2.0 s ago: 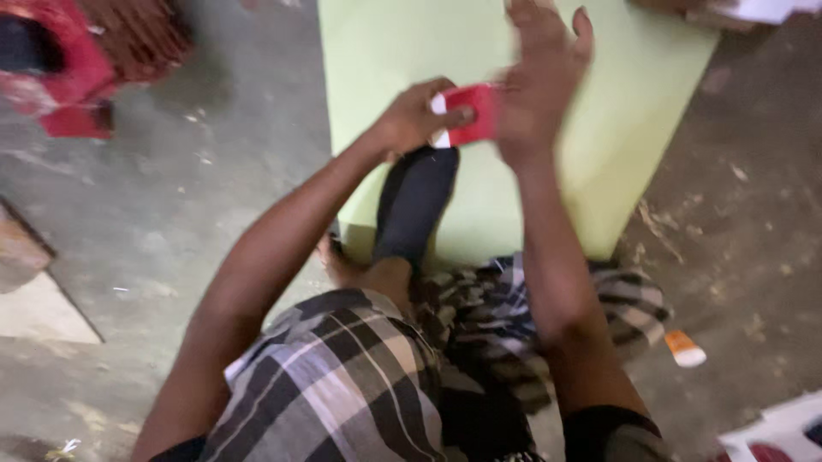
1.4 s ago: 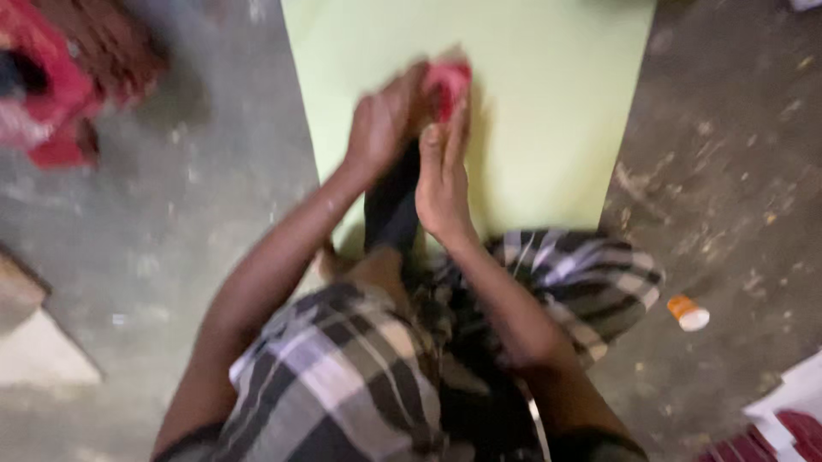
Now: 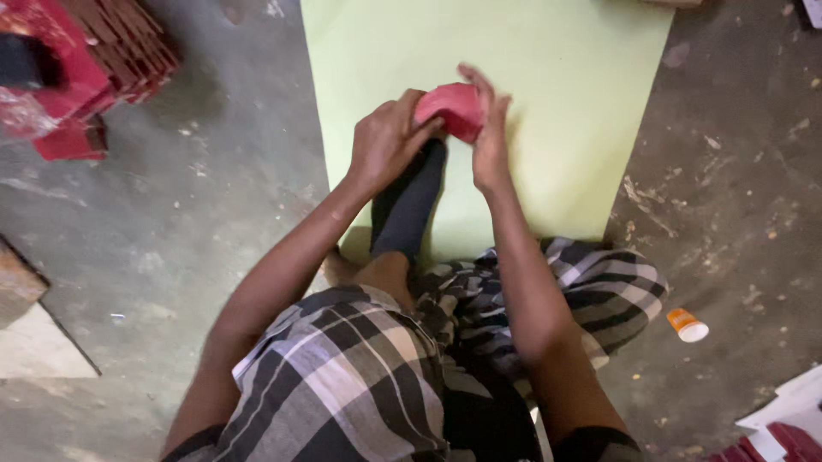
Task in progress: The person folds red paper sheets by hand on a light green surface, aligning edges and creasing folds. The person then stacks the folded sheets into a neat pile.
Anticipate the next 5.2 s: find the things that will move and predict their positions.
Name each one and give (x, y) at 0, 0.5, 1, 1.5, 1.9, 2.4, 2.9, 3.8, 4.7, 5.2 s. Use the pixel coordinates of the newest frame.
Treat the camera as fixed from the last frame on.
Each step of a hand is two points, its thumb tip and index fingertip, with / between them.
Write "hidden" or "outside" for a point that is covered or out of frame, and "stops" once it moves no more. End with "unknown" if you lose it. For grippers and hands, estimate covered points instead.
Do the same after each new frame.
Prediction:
stack of plain red curved paper sheets: (452, 109) (438, 84) (450, 134) (444, 142) (447, 138) (445, 126) (454, 68) (548, 197) (605, 190) (644, 204)
left hand: (451, 142)/(438, 117) (425, 114)/(416, 77) (428, 146)/(426, 108) (463, 175)/(446, 92) (465, 180)/(447, 107) (438, 142)/(436, 107) (448, 88)/(432, 53) (534, 206)/(554, 170) (562, 196)/(576, 177) (604, 211)/(609, 194)
right hand: (518, 104)/(469, 106) (448, 170)/(471, 123) (463, 150)/(487, 96) (438, 153)/(471, 81) (428, 138)/(472, 85) (464, 142)/(463, 116) (450, 140)/(516, 96) (531, 198)/(653, 170) (594, 233)/(710, 184) (630, 226)/(628, 215)

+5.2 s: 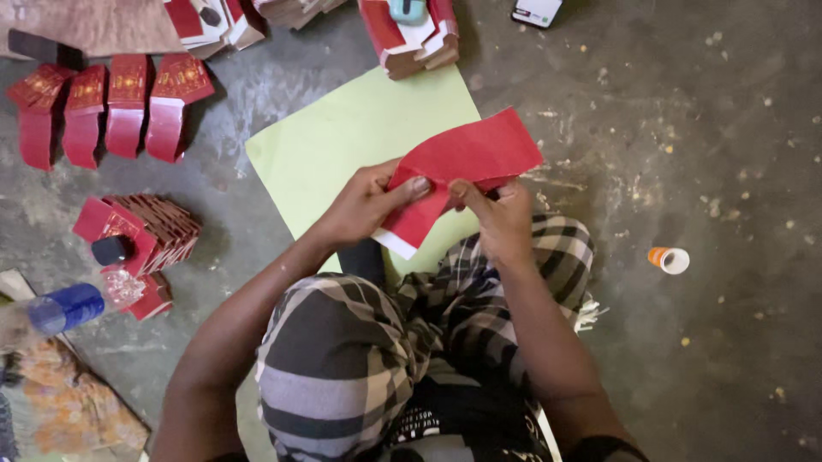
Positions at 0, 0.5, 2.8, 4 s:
stack of plain red curved paper sheets: (452, 164) (617, 125) (675, 38) (649, 7)
left hand: (425, 179)/(439, 171) (590, 129)/(588, 133) (640, 30)/outside (450, 196)/(452, 186)
right hand: (447, 179)/(451, 176) (595, 143)/(601, 133) (666, 39)/(652, 74) (590, 121)/(607, 97)

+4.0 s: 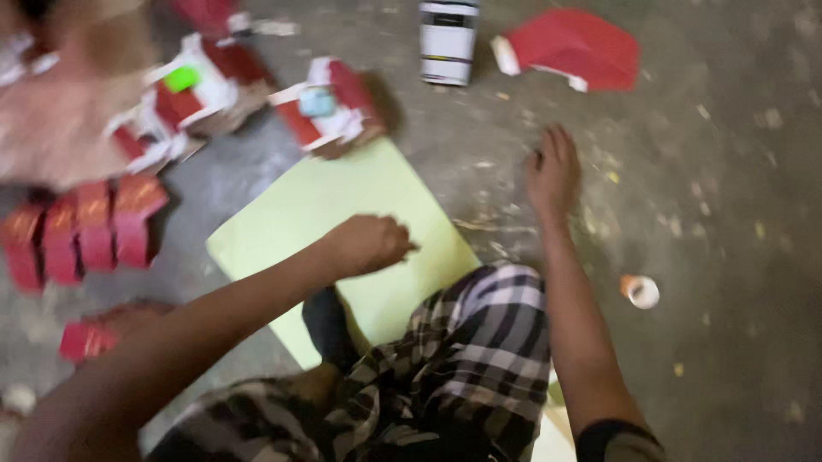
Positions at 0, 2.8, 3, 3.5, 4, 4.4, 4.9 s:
stack of red box blanks with gold print: hidden outside outside (328, 292) (315, 287) (279, 293) (293, 303)
small bunch of white-backed box blanks: hidden hidden hidden hidden hidden (375, 270) (379, 235)
left hand: (403, 260)/(404, 248) outside outside (220, 277)/(277, 256) (257, 295)/(289, 264) (257, 307)/(255, 276) (268, 320)/(270, 285)
right hand: (534, 154)/(545, 128) outside outside (363, 283)/(360, 243) (341, 276)/(345, 244) (375, 277)/(384, 226) (399, 236)/(404, 226)

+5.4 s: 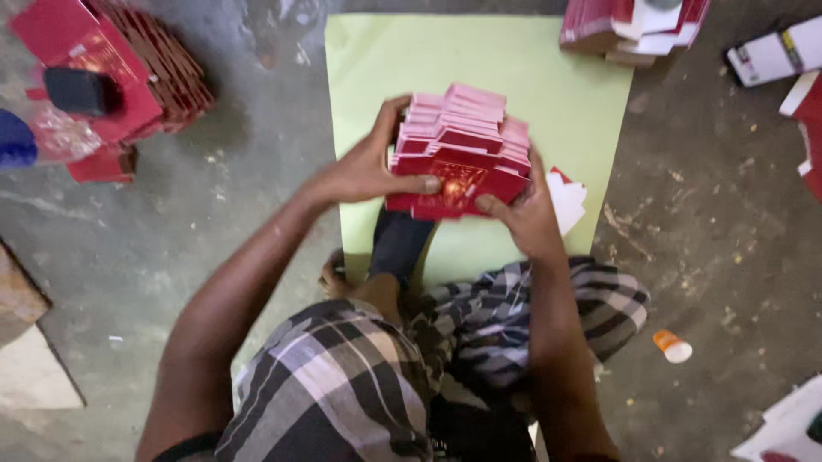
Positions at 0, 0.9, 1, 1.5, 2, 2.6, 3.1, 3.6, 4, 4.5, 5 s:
stack of red box blanks with gold print: (460, 157) (441, 172) (443, 166) (447, 161) (444, 156) (451, 160) (447, 152) (448, 163) (448, 161) (432, 150) (348, 115)
left hand: (437, 191)/(416, 94) (404, 116)/(424, 102) (404, 117)/(425, 104) (412, 130)/(421, 105) (396, 113)/(413, 98) (414, 119)/(425, 103) (413, 148)/(410, 104) (407, 106)/(427, 115) (419, 156)/(418, 122) (410, 184)/(375, 103) (354, 142)/(272, 78)
right hand: (476, 202)/(512, 140) (507, 149)/(506, 115) (512, 152)/(516, 114) (482, 167)/(512, 122) (520, 148)/(518, 110) (518, 144)/(508, 107) (498, 163)/(505, 132) (502, 137)/(480, 133) (467, 202)/(494, 134) (510, 151)/(485, 120) (395, 195)/(460, 125)

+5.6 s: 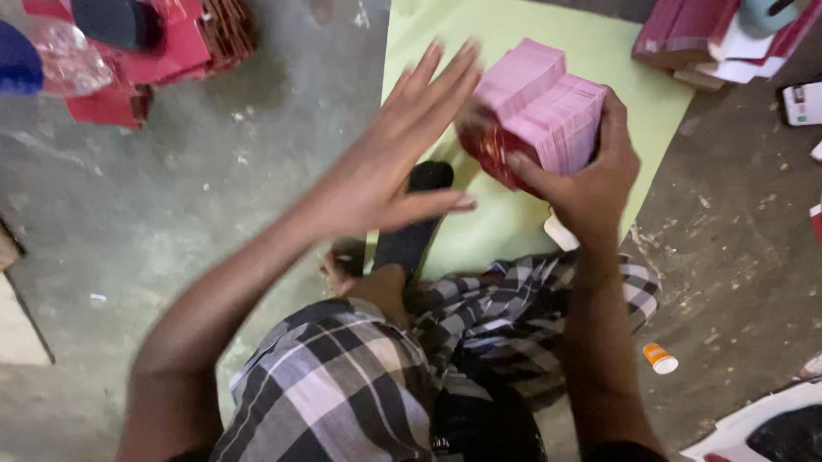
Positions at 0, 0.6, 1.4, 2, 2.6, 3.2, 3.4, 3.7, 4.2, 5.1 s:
stack of red box blanks with gold print: (533, 118) (485, 138) (461, 147) (460, 149) (456, 151) (456, 151) (454, 152) (455, 145) (462, 135) (473, 135)
left hand: (462, 211)/(463, 76) (477, 167)/(445, 73) (427, 188)/(429, 89) (419, 110)/(438, 87) (419, 90)/(445, 98) (410, 82)/(441, 103) (408, 157)/(423, 98) (425, 172)/(428, 94) (448, 143)/(414, 103) (436, 148)/(468, 110)
right hand: (515, 150)/(580, 84) (573, 182)/(538, 136) (461, 199)/(519, 117) (539, 154)/(524, 108) (534, 123)/(500, 109) (531, 122)/(486, 113) (485, 177)/(504, 117) (476, 181)/(501, 118) (488, 156)/(485, 140) (492, 173)/(504, 130)

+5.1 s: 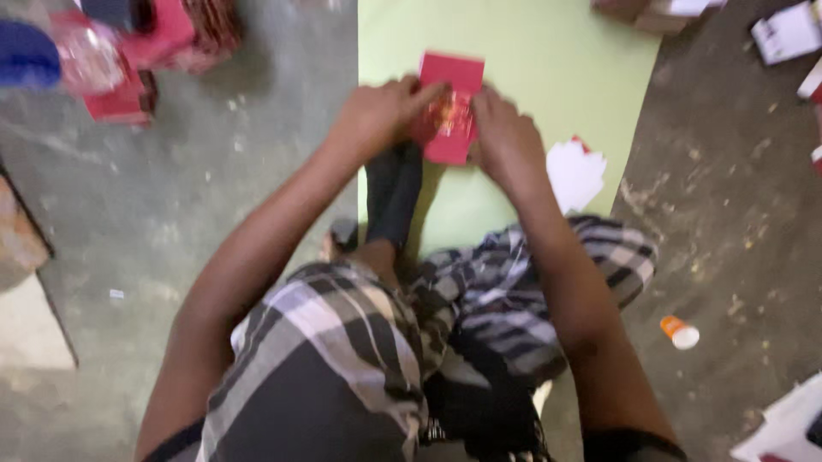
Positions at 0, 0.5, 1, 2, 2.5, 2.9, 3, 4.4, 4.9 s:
left hand: (416, 125)/(442, 84) (422, 126)/(435, 99) (419, 118)/(429, 101) (439, 140)/(422, 130) (428, 145)/(430, 135) (429, 169)/(443, 142) stops
right hand: (473, 146)/(479, 101) (472, 149)/(480, 113) (472, 144)/(476, 108) (476, 163)/(455, 175) (468, 160)/(458, 187) (471, 185)/(481, 191) (510, 187)/(536, 157) unknown

